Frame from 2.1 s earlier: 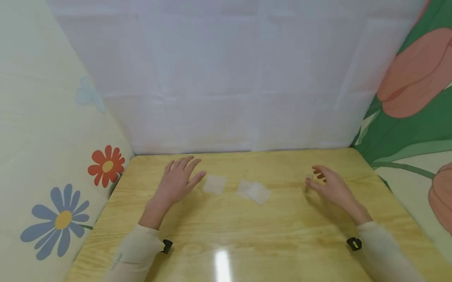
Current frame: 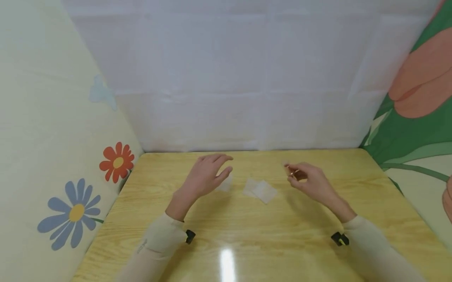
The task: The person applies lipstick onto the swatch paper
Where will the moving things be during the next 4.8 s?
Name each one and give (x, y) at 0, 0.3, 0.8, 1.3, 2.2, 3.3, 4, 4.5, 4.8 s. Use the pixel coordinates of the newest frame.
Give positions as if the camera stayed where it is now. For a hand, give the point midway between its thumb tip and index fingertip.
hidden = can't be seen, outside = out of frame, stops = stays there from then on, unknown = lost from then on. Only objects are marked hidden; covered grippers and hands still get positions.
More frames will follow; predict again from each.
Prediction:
red lipstick in metallic tube: (294, 172) (283, 172) (273, 175) (271, 176) (273, 177) (282, 175) (292, 167) (298, 162) (300, 161)
clear lipstick cap: (288, 167) (277, 166) (267, 169) (263, 169) (263, 174) (248, 165) (246, 156) (257, 159) (271, 161)
left hand: (218, 163) (232, 161) (248, 163) (250, 167) (249, 172) (230, 163) (236, 157) (248, 159) (259, 163)
right hand: (272, 173) (262, 173) (253, 176) (252, 177) (256, 179) (267, 178) (277, 170) (283, 165) (284, 163)

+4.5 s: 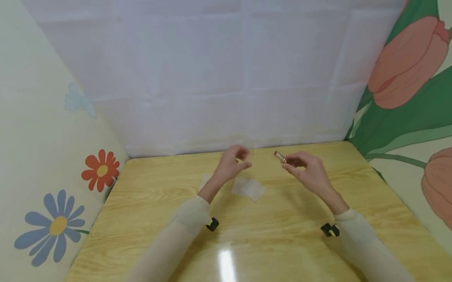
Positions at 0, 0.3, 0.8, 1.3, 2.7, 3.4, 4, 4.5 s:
red lipstick in metallic tube: (283, 159) (285, 158) (288, 155) (287, 155) (275, 165) stops
clear lipstick cap: (244, 157) (258, 159) (263, 166) (263, 170) hidden hidden hidden hidden
left hand: (235, 158) (247, 162) (248, 167) (250, 171) (256, 162) stops
right hand: (269, 163) (270, 161) (273, 159) (272, 158) (261, 167) stops

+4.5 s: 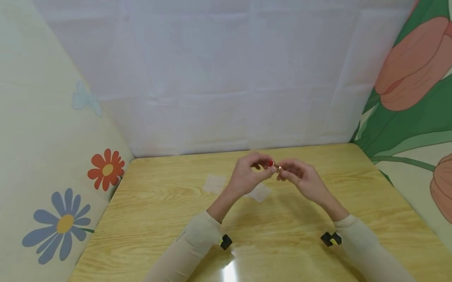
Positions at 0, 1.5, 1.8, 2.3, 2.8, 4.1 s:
red lipstick in metallic tube: (278, 168) (275, 164) (279, 160) (283, 159) (284, 159) (277, 174)
left hand: (260, 165) (256, 161) (248, 159) (240, 179) (234, 184) (238, 193)
right hand: (264, 169) (263, 168) (267, 166) (270, 162) (270, 162) (262, 172)

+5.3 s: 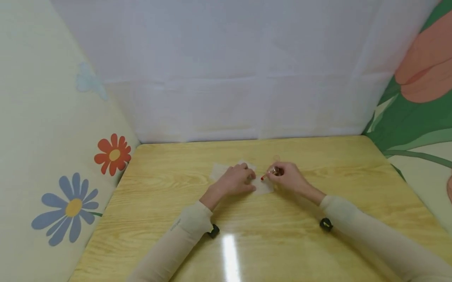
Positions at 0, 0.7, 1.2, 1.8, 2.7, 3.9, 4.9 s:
red lipstick in metallic tube: (272, 173) (271, 176) (271, 181) (273, 176) (287, 165) (298, 164) (298, 163)
white swatch paper square: (262, 185) (262, 185) (262, 185) (261, 185) (262, 184) (260, 183) (252, 146)
left hand: (241, 182) (241, 182) (241, 182) (240, 182) (240, 182) (240, 172) (233, 144)
right hand: (252, 174) (252, 177) (252, 183) (255, 175) (272, 163) (282, 162) (283, 160)

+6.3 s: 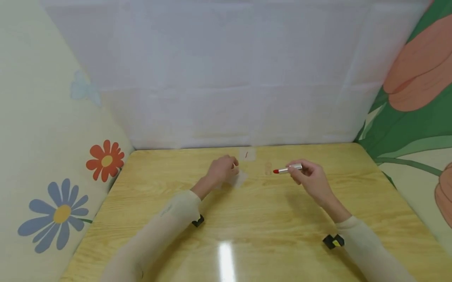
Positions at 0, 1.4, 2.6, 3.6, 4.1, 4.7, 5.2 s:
red lipstick in metallic tube: (288, 168) (266, 175) (253, 175) (252, 176) (252, 179) (253, 180) (263, 179)
left hand: (223, 167) (224, 184) stops
right hand: (273, 167) (251, 175) (235, 176) (235, 178) (235, 182) (236, 182) (245, 179)

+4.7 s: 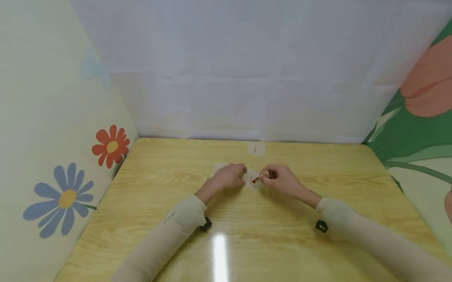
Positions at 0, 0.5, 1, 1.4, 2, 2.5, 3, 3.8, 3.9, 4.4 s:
red lipstick in metallic tube: (263, 176) (274, 176) (282, 165) (285, 165) (286, 164) (289, 162) (293, 160) (298, 158) stops
white swatch paper square: (251, 179) (253, 179) (253, 180) (252, 179) (252, 178) (253, 178) (246, 159) (234, 142) (235, 144) (233, 148)
left hand: (231, 176) (232, 176) (228, 180) (227, 181) (228, 179) (229, 173) (222, 160) (214, 147) (213, 149) (208, 152)
right hand: (245, 177) (255, 175) (265, 162) (269, 162) (271, 161) (274, 159) (278, 157) stops

